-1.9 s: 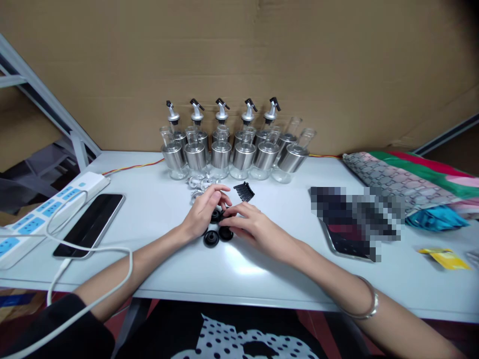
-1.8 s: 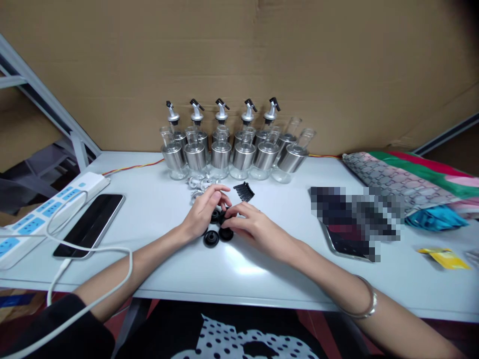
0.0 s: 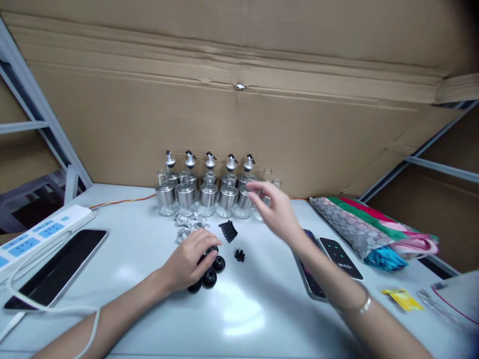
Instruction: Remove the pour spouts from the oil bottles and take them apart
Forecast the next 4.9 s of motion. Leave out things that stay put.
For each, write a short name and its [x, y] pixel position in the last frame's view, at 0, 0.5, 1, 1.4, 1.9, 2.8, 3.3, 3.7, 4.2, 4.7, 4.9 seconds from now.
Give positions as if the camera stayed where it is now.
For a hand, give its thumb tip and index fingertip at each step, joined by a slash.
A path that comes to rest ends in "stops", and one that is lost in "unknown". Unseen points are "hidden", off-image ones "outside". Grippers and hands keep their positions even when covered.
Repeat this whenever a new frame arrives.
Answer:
glass oil bottle with steel sleeve: [244, 183] [241, 182] [256, 175] [221, 240] [223, 250] [219, 268] [221, 264] [226, 237] [253, 197] [247, 190] [246, 188]
silver and black pour spout: [249, 165] [245, 161] [288, 125] [232, 194] [244, 193] [255, 197] [262, 188] [263, 193] [285, 180] [267, 184] [265, 183]
black spout lever: [252, 160] [267, 142] [301, 104] [238, 180] hidden hidden hidden hidden hidden hidden hidden
small black spout cap: [249, 156] [244, 154] [300, 101] [236, 176] hidden hidden hidden hidden hidden hidden hidden
left hand: [213, 250]/[221, 247] [214, 257]/[224, 255] [220, 246]/[212, 212] [232, 270]/[221, 248] [224, 295]/[226, 270] [194, 319]/[229, 304] [202, 310]/[232, 287] [205, 246]/[223, 234] [198, 223]/[212, 220] stops
right hand: [250, 192]/[244, 187] [246, 159]/[244, 161] [294, 110]/[280, 121] [214, 183]/[230, 192] [232, 159]/[243, 190] [255, 156]/[263, 191] [257, 154]/[256, 178] [232, 199]/[251, 212] [263, 184]/[271, 191] [254, 189]/[256, 192] [253, 186]/[253, 184]

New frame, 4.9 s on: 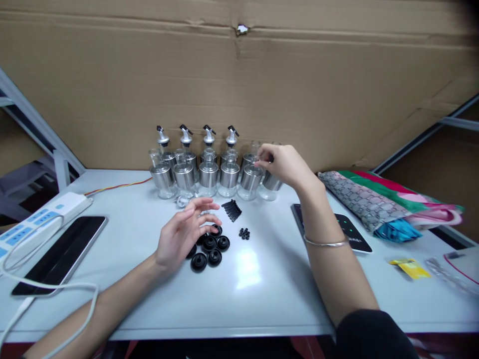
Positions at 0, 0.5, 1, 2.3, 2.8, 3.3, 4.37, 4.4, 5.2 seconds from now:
silver and black pour spout: [271, 158] [211, 220] [212, 225] [212, 238] [214, 242] [215, 243] [215, 245] stops
left hand: [196, 208]/[212, 203] [213, 218]/[220, 216] [223, 232]/[214, 219] [221, 240]/[209, 248] [219, 244]/[209, 252] [219, 244]/[212, 253] [222, 244]/[218, 253] stops
right hand: [257, 162]/[258, 161] [186, 200]/[204, 214] [220, 220]/[223, 215] [207, 243]/[221, 228] [208, 244]/[226, 231] [210, 238]/[228, 232] [213, 238]/[230, 235] stops

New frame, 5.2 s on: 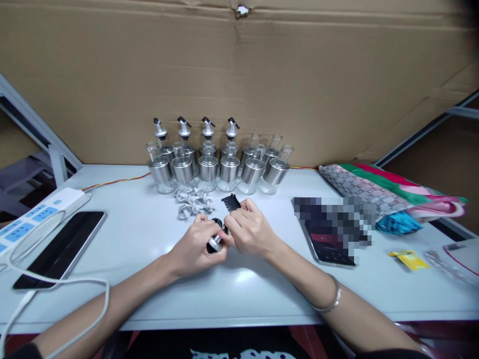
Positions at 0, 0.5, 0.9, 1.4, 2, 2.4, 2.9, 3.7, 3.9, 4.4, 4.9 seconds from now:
silver and black pour spout: [215, 241] [215, 243] [213, 243] [209, 242] [213, 245] [208, 239] [209, 231] [211, 235] stops
black spout lever: [225, 229] [224, 230] [224, 230] [220, 234] [236, 208] [245, 194] [247, 213] [240, 215] [240, 214] [239, 211] hidden
small black spout cap: hidden hidden hidden hidden [227, 234] [218, 227] [218, 218] [220, 221] stops
left hand: [223, 240]/[220, 248] [223, 241]/[221, 249] [220, 240]/[215, 247] [215, 244]/[205, 248] [219, 240]/[211, 248] [216, 233]/[207, 242] [220, 231]/[212, 231] [222, 234]/[215, 231] [222, 235]/[216, 231] [222, 237]/[215, 234] [216, 230]/[214, 234]
right hand: [214, 232]/[229, 231] [215, 231]/[230, 232] [216, 229]/[229, 233] [206, 242]/[224, 234] [226, 216]/[231, 233] [245, 198]/[244, 199] [253, 207]/[246, 211] [251, 211]/[246, 214] [248, 215]/[248, 218] [243, 213]/[247, 217] [229, 210]/[227, 215]

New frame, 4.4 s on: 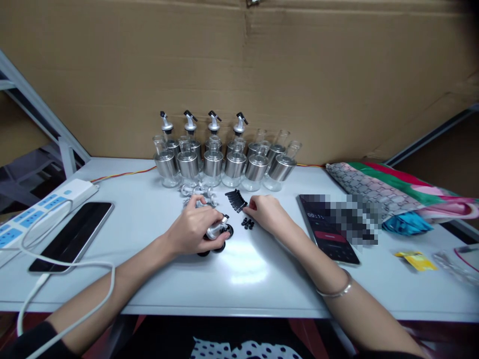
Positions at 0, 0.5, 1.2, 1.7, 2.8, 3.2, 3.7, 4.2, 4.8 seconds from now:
small black spout cap: [226, 217] [226, 216] [224, 216] [245, 203] [248, 218] [245, 219] stops
right hand: [247, 209]/[250, 212] [233, 204]/[232, 209] [225, 214]/[235, 231] [247, 203]/[245, 212] [249, 211]/[252, 225] [242, 217]/[247, 223] [242, 221]/[246, 224] [241, 217]/[243, 224] [248, 209]/[251, 219]

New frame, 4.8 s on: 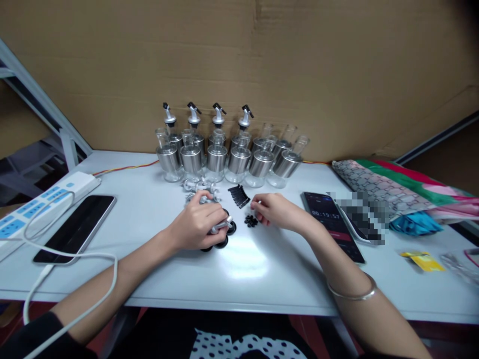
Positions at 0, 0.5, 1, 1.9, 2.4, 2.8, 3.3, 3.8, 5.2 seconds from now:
right hand: [252, 205]/[255, 215] [248, 203]/[247, 212] [244, 206]/[241, 214] [240, 222]/[241, 221] [245, 219]/[245, 220] [247, 227]/[245, 220] [244, 226]/[243, 221] [240, 222]/[238, 222] [249, 227]/[246, 220]

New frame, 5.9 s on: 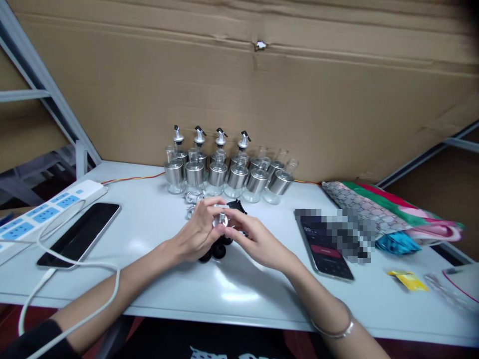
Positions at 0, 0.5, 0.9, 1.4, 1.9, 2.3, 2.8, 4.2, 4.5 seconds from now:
silver and black pour spout: [221, 221] [229, 219] [226, 223] [225, 226] [225, 232] [223, 230] [217, 231] [216, 233] [214, 234]
left hand: [222, 226]/[229, 215] [226, 228]/[233, 214] [233, 232]/[234, 213] [231, 231]/[233, 219] [232, 239]/[230, 224] [231, 243]/[226, 226] [226, 244]/[222, 228] [223, 243]/[220, 229] [224, 250]/[217, 232]
right hand: [223, 230]/[213, 217] [228, 227]/[240, 220] [232, 224]/[235, 224] [228, 229]/[235, 230] [232, 235]/[237, 237] [232, 236]/[236, 242] [233, 239]/[227, 247] [230, 238]/[231, 246] [232, 237]/[230, 251]

